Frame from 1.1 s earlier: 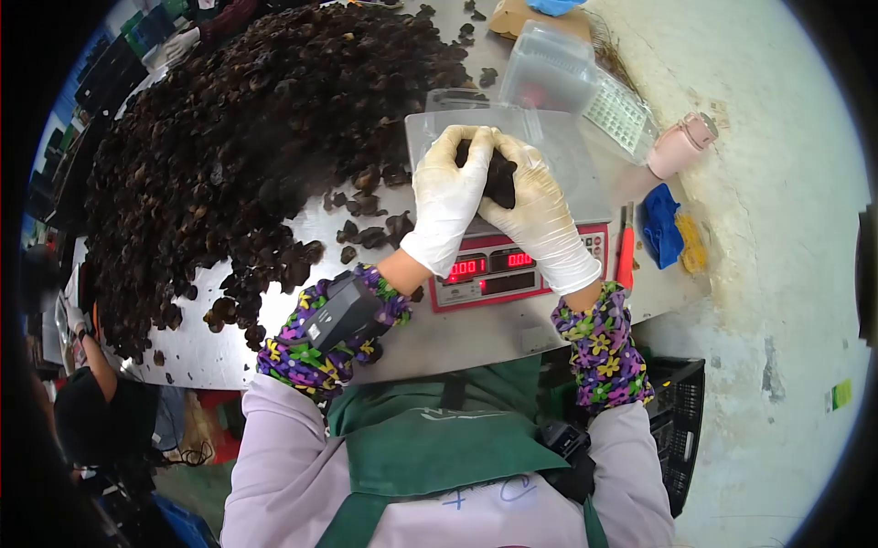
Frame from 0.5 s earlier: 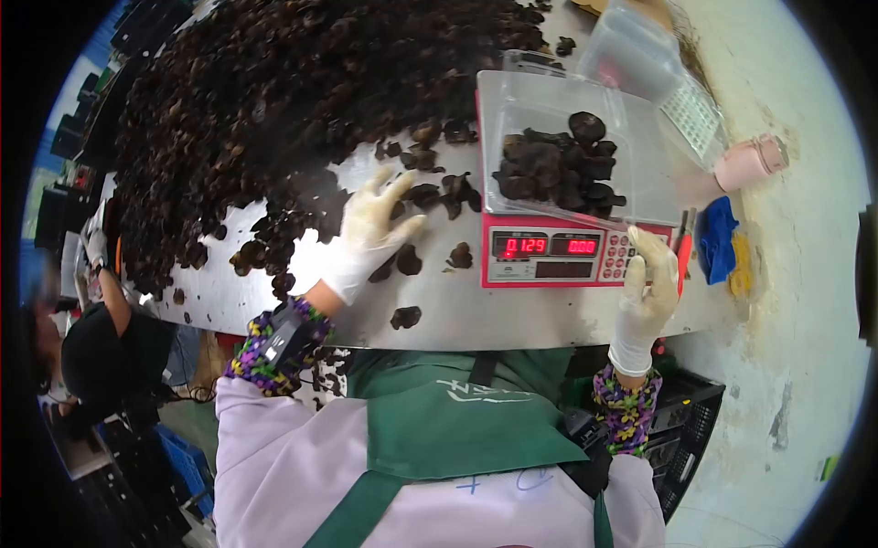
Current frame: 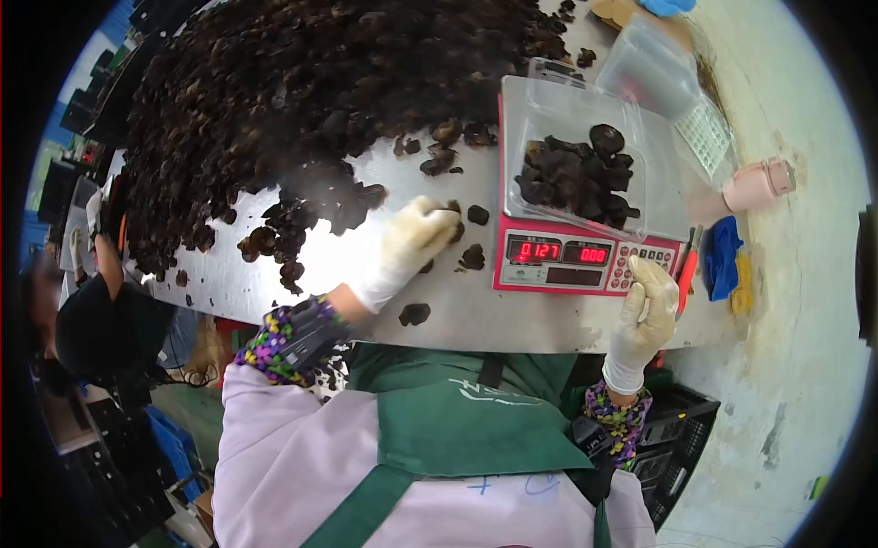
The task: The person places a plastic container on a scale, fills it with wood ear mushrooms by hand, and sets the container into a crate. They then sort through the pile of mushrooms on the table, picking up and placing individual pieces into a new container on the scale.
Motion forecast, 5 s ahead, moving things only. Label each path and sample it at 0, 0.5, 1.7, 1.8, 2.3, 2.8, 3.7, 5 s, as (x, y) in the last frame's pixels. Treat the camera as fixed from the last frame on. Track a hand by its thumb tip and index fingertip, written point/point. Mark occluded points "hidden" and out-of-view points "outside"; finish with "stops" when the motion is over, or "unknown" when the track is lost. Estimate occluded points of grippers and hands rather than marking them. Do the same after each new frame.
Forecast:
small handful of wood ear mushrooms: (447, 226) (617, 171) hidden hidden hidden hidden hidden hidden
few dark wood ear mushroom pieces: (414, 314) (414, 314) (421, 234) (416, 239) (632, 172) hidden hidden hidden
left hand: (451, 229)/(456, 216) (610, 177)/(635, 152) (428, 258)/(428, 240) (437, 262)/(436, 250) (630, 175)/(638, 154) (456, 168)/(461, 148) (490, 165)/(486, 134) (492, 141)/(489, 125)
right hand: (637, 282)/(635, 263) (649, 288)/(652, 272) (653, 294)/(655, 280) (656, 294)/(658, 280) (666, 290)/(670, 278) (682, 258)/(680, 243) (678, 109)/(648, 105) (685, 99)/(643, 96)

